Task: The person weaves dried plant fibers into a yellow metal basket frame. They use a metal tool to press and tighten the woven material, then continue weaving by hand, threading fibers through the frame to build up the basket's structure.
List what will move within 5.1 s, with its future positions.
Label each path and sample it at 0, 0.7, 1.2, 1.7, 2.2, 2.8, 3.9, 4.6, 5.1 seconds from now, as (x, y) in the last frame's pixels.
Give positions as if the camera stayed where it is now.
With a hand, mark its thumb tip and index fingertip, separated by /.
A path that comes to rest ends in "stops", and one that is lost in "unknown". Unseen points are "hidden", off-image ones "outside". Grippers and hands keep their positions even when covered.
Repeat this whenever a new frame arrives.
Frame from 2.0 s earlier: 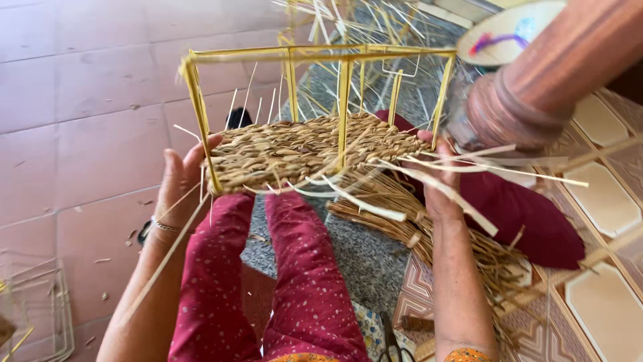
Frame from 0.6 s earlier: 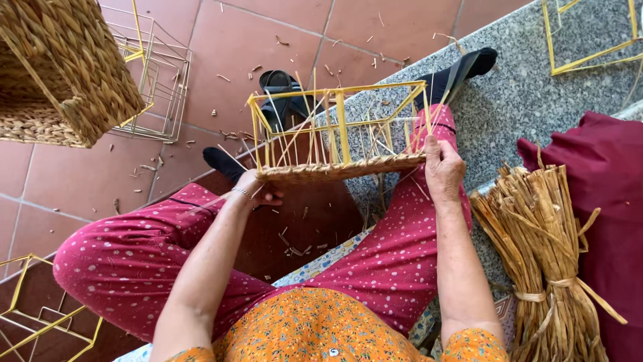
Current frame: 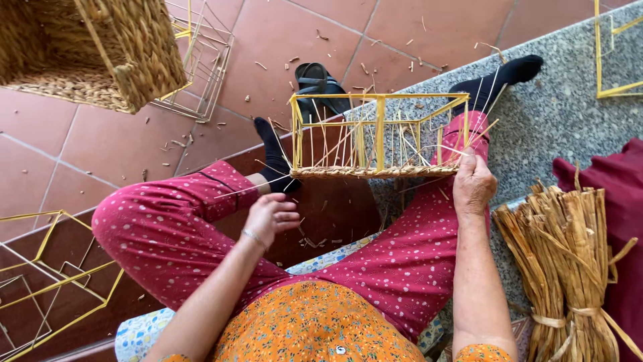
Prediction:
yellow metal basket frame with woven base: (380, 136) (365, 146) (417, 158) (417, 158) (417, 158) (417, 158) (403, 144) (419, 142) (412, 141)
dried plant fiber strand: hidden hidden hidden (619, 340) (523, 271) (431, 278) (381, 200) (423, 226) (424, 231)
left hand: (277, 198)/(279, 190) (292, 151)/(297, 152) (266, 179)/(281, 183) (536, 304)/(571, 277) (470, 229)/(475, 226) (315, 208)/(319, 199) (293, 175)/(291, 176) (336, 185)/(339, 175) (349, 190)/(348, 179)
right hand: (471, 153)/(467, 160) (470, 162)/(468, 164) (554, 256)/(556, 256) (564, 298)/(566, 296) (567, 324)/(581, 313) (373, 241)/(378, 222) (345, 194)/(347, 187) (358, 182)/(358, 174) (357, 194)/(357, 181)

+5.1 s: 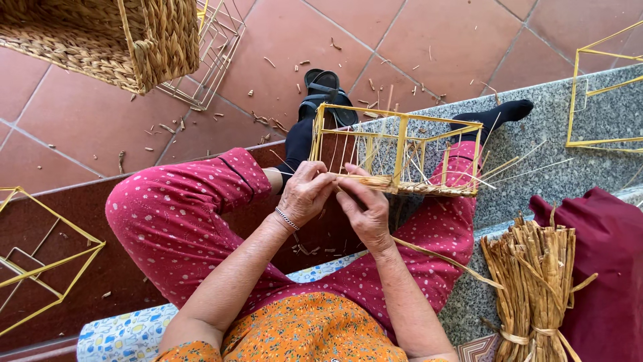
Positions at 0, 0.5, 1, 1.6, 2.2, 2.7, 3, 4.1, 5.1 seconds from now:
dried plant fiber strand: (397, 239) (395, 239) (375, 228) (416, 209) (417, 215) (397, 211) (401, 210) (409, 212) (405, 240)
left hand: (331, 187)/(332, 176) (327, 166)/(317, 164) (331, 172)/(340, 164) (345, 190)/(348, 175) (339, 176)/(337, 173) (342, 173)/(344, 155) (346, 197)/(362, 185) (355, 187)/(352, 185) (360, 177)/(357, 171)
right hand: (339, 193)/(342, 180) (350, 189)/(349, 191) (365, 224)/(370, 202) (398, 196)/(404, 196) (362, 186)/(374, 192) (367, 214)/(381, 206) (367, 206)/(370, 202) (374, 185)/(389, 188) (500, 280)/(504, 279)

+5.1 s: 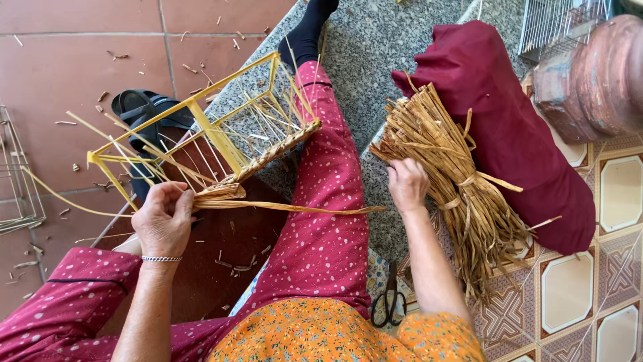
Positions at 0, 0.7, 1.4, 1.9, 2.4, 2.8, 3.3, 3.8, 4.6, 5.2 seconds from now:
yellow metal basket frame with woven base: (213, 141) (210, 139) (205, 144) (209, 142) (198, 142) (201, 147) (203, 142) (204, 135) (211, 134) (212, 131)
dried plant fiber strand: (281, 207) (269, 207) (250, 193) (239, 186) (230, 193) (252, 193) (279, 194) (303, 195) (293, 182) (269, 181)
dried plant fiber strand: (417, 179) (367, 175) (282, 186) (287, 178) (288, 186) (314, 177) (295, 165) (337, 191) (322, 193) (286, 195)
dried plant fiber strand: hidden hidden hidden hidden hidden hidden hidden hidden (430, 163) (370, 156)
left hand: (191, 191)/(184, 188) (190, 199)/(181, 196) (193, 214)/(189, 214) (190, 192)/(184, 182) (193, 210)/(194, 187) (223, 209)/(206, 203) (207, 204)/(199, 196) (196, 183)/(187, 183) (199, 184)/(191, 179) (199, 193)/(194, 189)
right hand: (389, 167)/(392, 163) (310, 179)/(315, 172) (199, 200)/(206, 198) (228, 205)/(231, 199) (235, 211)/(237, 202) (232, 189)/(248, 184) (238, 189)/(249, 180) (230, 186)/(247, 181) (399, 137)/(399, 134) (318, 148)/(316, 141)

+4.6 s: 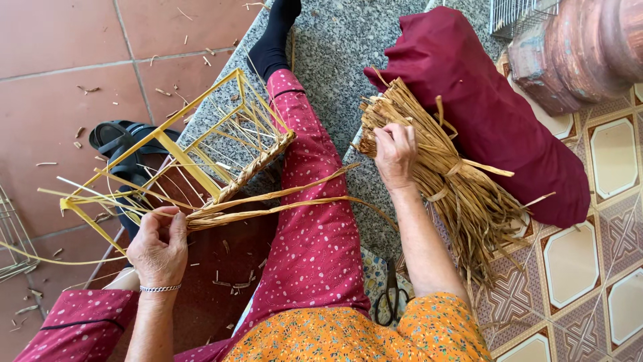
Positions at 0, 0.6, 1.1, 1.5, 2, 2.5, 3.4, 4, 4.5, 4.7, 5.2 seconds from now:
yellow metal basket frame with woven base: (186, 163) (186, 160) (174, 172) (171, 170) (182, 164) (173, 170) (182, 175) (183, 176) (179, 172) (175, 174) (183, 172)
dried plant fiber strand: (276, 196) (251, 200) hidden hidden hidden hidden hidden hidden hidden hidden hidden
dried plant fiber strand: (306, 203) (269, 211) (280, 212) (276, 210) (292, 204) (273, 208) hidden hidden hidden hidden hidden
dried plant fiber strand: (412, 156) (337, 167) (263, 183) (258, 165) (269, 156) (263, 167) hidden hidden hidden hidden hidden
left hand: (181, 214)/(173, 210) (181, 224)/(175, 220) (187, 242)/(185, 238) (184, 227)/(177, 224) (187, 209)/(183, 199) (198, 229)/(188, 202) (204, 224)/(201, 216) (191, 212)/(180, 197) (200, 221)/(195, 207) (197, 215)/(192, 210) (196, 199)/(183, 202)
right hand: (377, 135)/(377, 131) (285, 165)/(281, 160) (194, 223)/(196, 218) (188, 216)/(194, 210) (233, 223)/(226, 205) (211, 225)/(198, 218) (247, 183)/(250, 192) (242, 184)/(247, 188) (238, 204)/(237, 186) (206, 203)/(215, 196) (208, 205)/(223, 199)

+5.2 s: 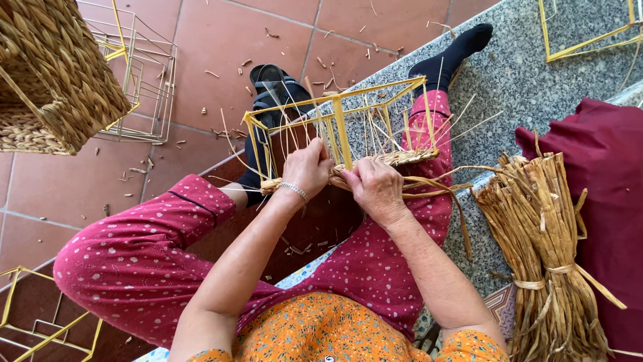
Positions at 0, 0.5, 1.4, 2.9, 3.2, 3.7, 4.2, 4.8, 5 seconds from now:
left hand: (332, 161)/(321, 158) (333, 164)/(327, 154) (346, 172)/(343, 164) (339, 185)/(337, 167) (323, 179)/(329, 158) (324, 185)/(336, 170) (318, 177)/(329, 167) (328, 174)/(334, 163) (357, 170)/(359, 155)
right hand: (343, 172)/(358, 174) (357, 194)/(364, 188) (368, 180)/(364, 151) (346, 142)/(334, 127) (347, 150)/(351, 149) (360, 187)/(355, 185) (363, 217)/(356, 211) (509, 193)/(501, 184) (453, 212)/(460, 220)

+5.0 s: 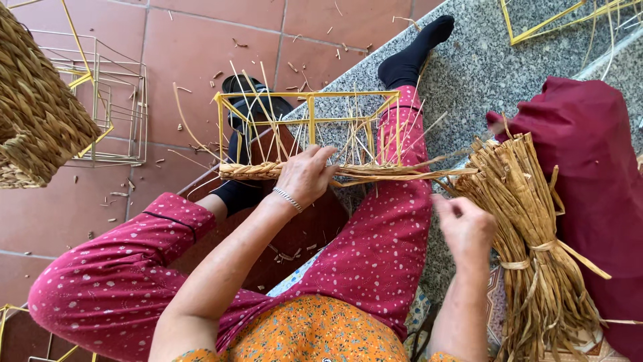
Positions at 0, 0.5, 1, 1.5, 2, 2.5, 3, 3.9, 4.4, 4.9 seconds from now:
left hand: (334, 167)/(334, 152) (325, 174)/(335, 162) (340, 191)/(333, 178) (324, 185)/(327, 179) (333, 159)/(326, 131) (330, 163)/(339, 151) (338, 189)/(356, 169) (337, 175)/(333, 169) (352, 172)/(351, 168) (349, 172)/(348, 169)
right hand: (433, 198)/(441, 205) (360, 201)/(368, 196) (388, 186)/(400, 190) (346, 171)/(363, 172) (355, 186)/(365, 178) (344, 188)/(347, 185) (357, 198)/(360, 187) (356, 167)/(374, 170) (433, 218)/(440, 225) (496, 192)/(504, 188)

